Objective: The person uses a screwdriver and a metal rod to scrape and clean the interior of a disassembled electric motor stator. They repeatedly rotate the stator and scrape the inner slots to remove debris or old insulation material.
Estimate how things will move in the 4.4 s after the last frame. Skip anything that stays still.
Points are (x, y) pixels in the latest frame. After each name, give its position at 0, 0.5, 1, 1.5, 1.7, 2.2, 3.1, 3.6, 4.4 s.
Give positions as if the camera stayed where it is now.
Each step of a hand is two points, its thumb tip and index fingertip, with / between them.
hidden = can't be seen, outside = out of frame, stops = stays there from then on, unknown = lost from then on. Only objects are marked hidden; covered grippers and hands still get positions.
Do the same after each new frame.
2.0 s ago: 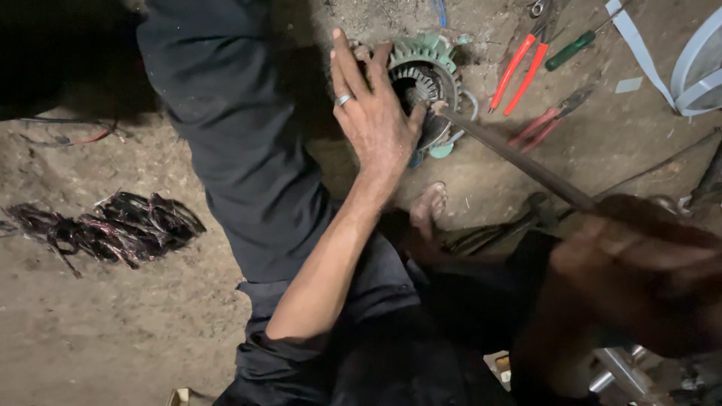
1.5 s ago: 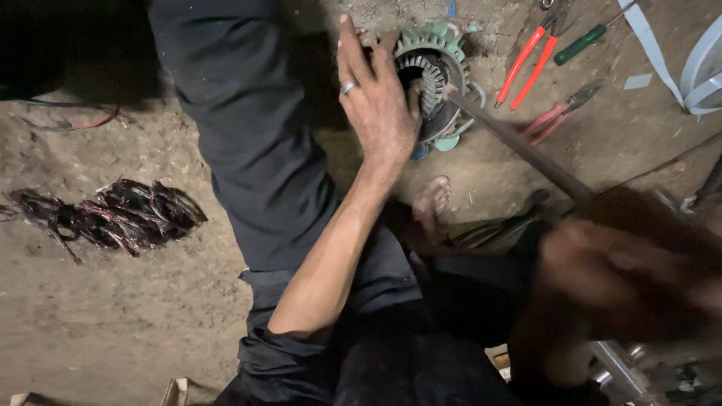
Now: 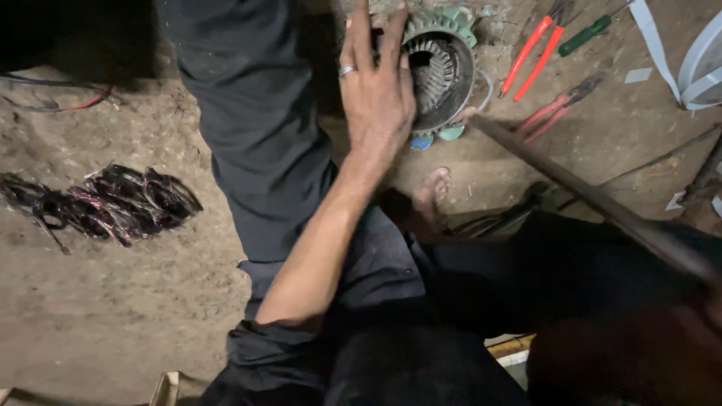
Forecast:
green electric motor stator: (433, 74) (437, 80) (436, 79) (435, 76) (433, 74) (435, 74) (449, 81) (458, 79) (463, 42)
long metal rod: (592, 197) (608, 188) (631, 162) (640, 153) (586, 150) (587, 131) (581, 184) (602, 124) (602, 124)
green-handled screwdriver: (596, 27) (596, 27) (596, 27) (596, 27) (596, 27) (596, 27) (596, 27) (596, 27) (531, 121)
left hand: (404, 61)/(399, 14) (398, 66)/(408, 15) (398, 65)/(407, 14) (396, 66)/(408, 13) (394, 62)/(407, 9) (396, 55)/(407, 4) (393, 35)/(392, 2) (403, 16)/(403, 22) (417, 8)/(418, 22)
right hand: (667, 258)/(660, 241) (629, 239)/(619, 227) (622, 230)/(608, 220) (632, 224)/(612, 214) (628, 207)/(608, 200) (626, 198)/(602, 193) (633, 147)/(610, 153) (603, 68)/(610, 65) (553, 144)/(561, 133)

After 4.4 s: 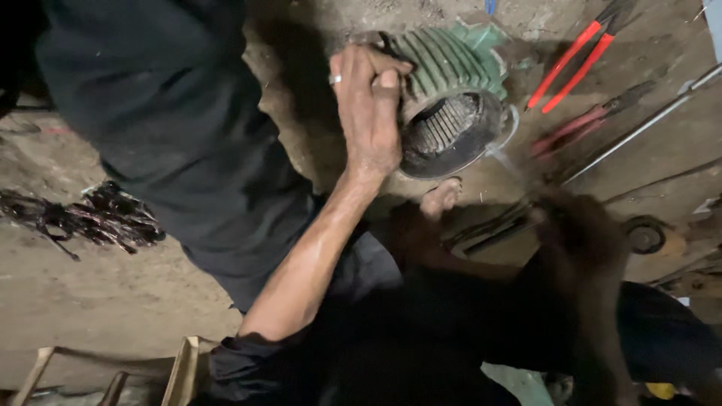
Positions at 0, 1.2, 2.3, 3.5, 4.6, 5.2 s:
green electric motor stator: (447, 104) (449, 121) (428, 137) (424, 130) (422, 123) (433, 143)
green-handled screwdriver: (521, 180) (513, 168) (480, 167) (468, 152) hidden hidden
left hand: (391, 70)/(399, 70) (377, 76)/(389, 75) (396, 74)/(387, 72) (392, 87)/(382, 84) (391, 76)/(377, 69) (396, 91)/(376, 89)
right hand: (541, 208)/(553, 192) (503, 182)/(521, 170) (599, 176)/(542, 197) (599, 128)/(533, 150) (657, 169)/(590, 180) (555, 117)/(547, 130)

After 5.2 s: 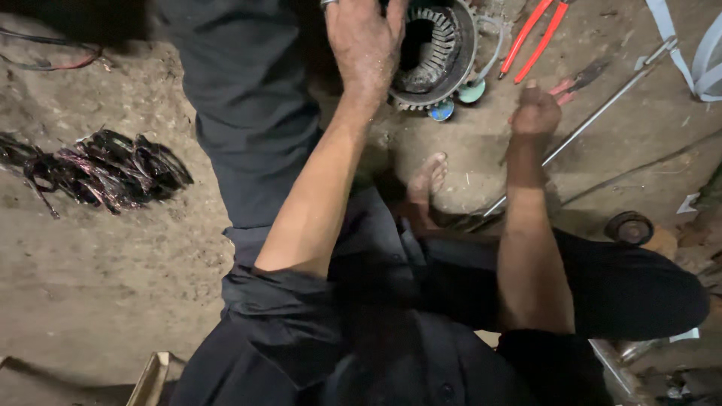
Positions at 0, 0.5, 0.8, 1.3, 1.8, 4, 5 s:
green electric motor stator: (432, 51) (441, 38) (450, 28) outside outside outside outside
long metal rod: (581, 129) (581, 129) (581, 129) (592, 67) (591, 90) (538, 52) (544, 65)
right hand: (532, 81)/(526, 98) (578, 73)/(579, 75) (583, 94)/(581, 96) (599, 93)/(621, 90) (593, 115)/(594, 118) (563, 73)/(557, 77) (567, 86)/(564, 85)

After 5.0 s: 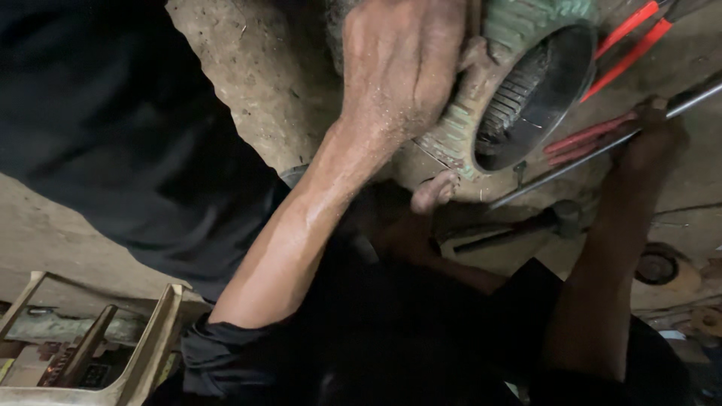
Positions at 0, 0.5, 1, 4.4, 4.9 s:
green electric motor stator: (513, 81) (518, 87) (505, 95) hidden hidden
long metal rod: (611, 145) (613, 145) (609, 149) (559, 273) (559, 273)
green-handled screwdriver: (520, 171) (520, 171) (520, 171) (587, 136) (631, 64)
left hand: (462, 18)/(461, 1) (443, 24)/outside (450, 41)/outside unknown
right hand: (647, 110)/(643, 107) (647, 108)/(640, 102) (641, 114)/(639, 109) (569, 124)/(578, 101) (616, 85)/(624, 58)

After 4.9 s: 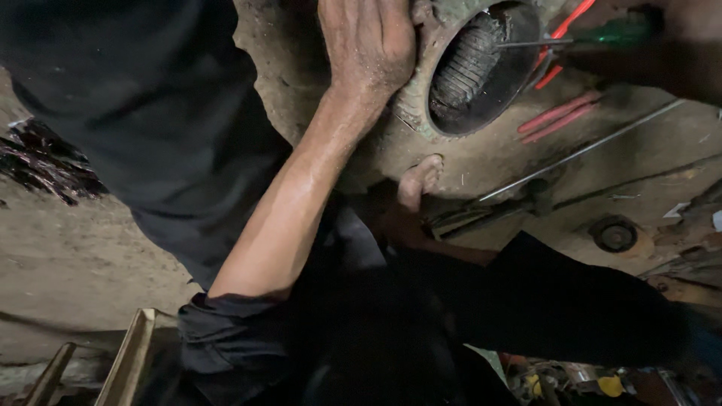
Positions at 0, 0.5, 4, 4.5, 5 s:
green electric motor stator: hidden (473, 67) hidden hidden (427, 41)
green-handled screwdriver: (589, 37) (560, 83) (509, 79) (477, 77) (503, 65)
right hand: (577, 64)/(581, 41) (556, 110)/(574, 93) (683, 95)/(596, 100) (460, 88)/(497, 89) (476, 71)/(503, 57)

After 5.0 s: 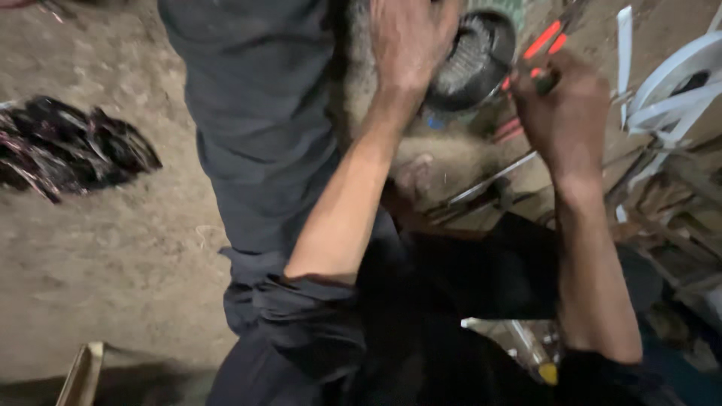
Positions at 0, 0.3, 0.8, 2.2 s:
green-handled screwdriver: (532, 76) (518, 84) (516, 88) (495, 94)
right hand: (516, 78)/(533, 70) (511, 92)/(520, 83) (508, 91)/(525, 78) (489, 113)/(497, 86)

